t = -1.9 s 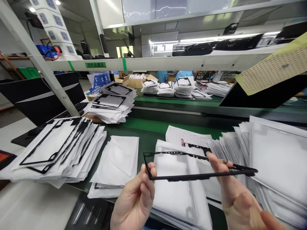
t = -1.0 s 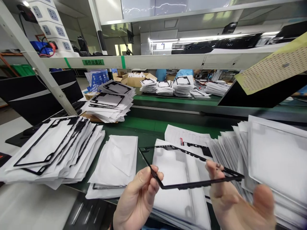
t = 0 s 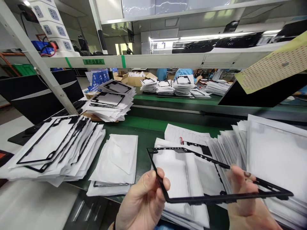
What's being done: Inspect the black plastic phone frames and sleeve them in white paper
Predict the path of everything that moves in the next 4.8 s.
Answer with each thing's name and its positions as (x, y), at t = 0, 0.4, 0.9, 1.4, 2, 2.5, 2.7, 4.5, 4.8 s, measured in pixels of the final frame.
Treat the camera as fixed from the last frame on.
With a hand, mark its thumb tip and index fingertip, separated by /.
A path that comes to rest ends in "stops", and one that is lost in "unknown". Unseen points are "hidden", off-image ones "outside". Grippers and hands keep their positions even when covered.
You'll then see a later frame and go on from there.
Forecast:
black plastic frame: (205, 174) (172, 149) (127, 148) (117, 158) (117, 158) hidden hidden hidden hidden
black plastic frame: hidden hidden hidden hidden hidden (181, 174) (193, 179) (192, 184) (172, 181)
white paper sleeve: (177, 181) (177, 181) (177, 181) (179, 175) (170, 173) (129, 157) (116, 158) (120, 159) (120, 159)
left hand: (159, 175)/(160, 174) (152, 159)/(154, 161) (113, 153)/(112, 156) (142, 163)/(140, 157) (148, 164)/(145, 156) (112, 150)/(108, 148) (105, 148)/(102, 146) (161, 175)/(165, 157) (174, 179)/(183, 164)
right hand: (270, 201)/(228, 173) (196, 174)/(189, 175) (182, 172)/(188, 178) (188, 171)/(189, 178) (185, 169)/(183, 160) (205, 175)/(198, 189) (227, 181)/(219, 198) (211, 189)/(202, 181) (203, 196)/(192, 190)

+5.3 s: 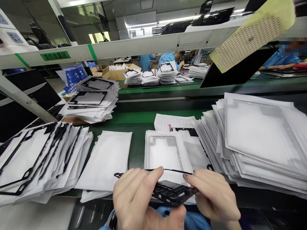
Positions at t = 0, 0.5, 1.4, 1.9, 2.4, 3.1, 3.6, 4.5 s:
black plastic frame: (161, 183) (158, 169) (150, 185) (155, 154) (162, 152) (185, 150) (178, 154) (165, 129)
left hand: (184, 202)/(164, 170) (104, 158)/(116, 163) (81, 164)/(108, 163) (131, 141)/(97, 130) (132, 146)/(134, 145) (137, 156)/(134, 147) (149, 164)/(144, 154) (145, 152)/(142, 145)
right hand: (192, 183)/(178, 177) (201, 175)/(204, 174) outside/(202, 214) (203, 136)/(188, 147) (282, 226)/(203, 153) (280, 203)/(211, 147) (259, 174)/(202, 142) (185, 152)/(181, 152)

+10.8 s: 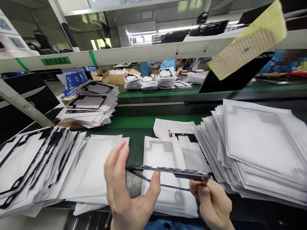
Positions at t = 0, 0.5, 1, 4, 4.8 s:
black plastic frame: (166, 176) (153, 198) (154, 207) (139, 193) (171, 166)
left hand: (152, 169)/(133, 148) (152, 190)/(159, 176) (178, 219)/(161, 194) unknown
right hand: (198, 185)/(191, 193) (184, 202)/(178, 209) (188, 214)/(182, 216) outside/(171, 207) outside/(196, 160)

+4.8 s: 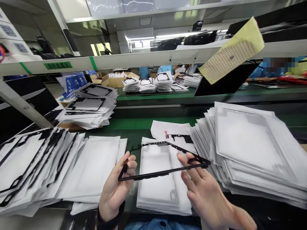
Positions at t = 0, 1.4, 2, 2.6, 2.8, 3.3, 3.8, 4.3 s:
black plastic frame: (163, 161) (149, 162) (158, 167) (149, 142) (153, 136) (149, 138) (146, 146) (150, 150)
left hand: (128, 156)/(124, 160) (143, 166)/(154, 163) (156, 167)/(170, 163) (132, 151)/(134, 150) (137, 158)/(136, 153) (129, 164)/(129, 158) (118, 171)/(121, 166) (108, 164)/(121, 155)
right hand: (246, 224)/(185, 155) (193, 153)/(168, 145) (175, 145)/(157, 149) (175, 159)/(173, 144) (175, 160)/(173, 145) (167, 162)/(166, 149) (168, 176)/(167, 152) (180, 154)/(170, 151)

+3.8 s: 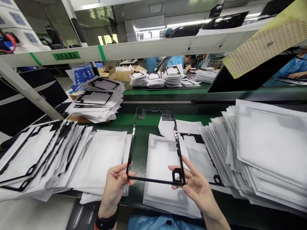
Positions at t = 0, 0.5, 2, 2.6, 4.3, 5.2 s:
black plastic frame: (155, 146) (161, 151) (108, 157) (108, 157) hidden hidden
black plastic frame: hidden hidden hidden hidden (204, 184) (191, 179)
white paper sleeve: (166, 169) (166, 169) (166, 169) (163, 171) (91, 164) (91, 164)
left hand: (127, 172)/(130, 165) (116, 162)/(130, 155) (88, 189)/(94, 189) (149, 167)/(148, 162) (147, 192)/(168, 167) (155, 186)/(171, 166)
right hand: (183, 182)/(180, 155) (201, 162)/(187, 155) (139, 164)/(142, 166) (173, 168)/(169, 172) (200, 184)/(188, 192) (192, 182)/(181, 188)

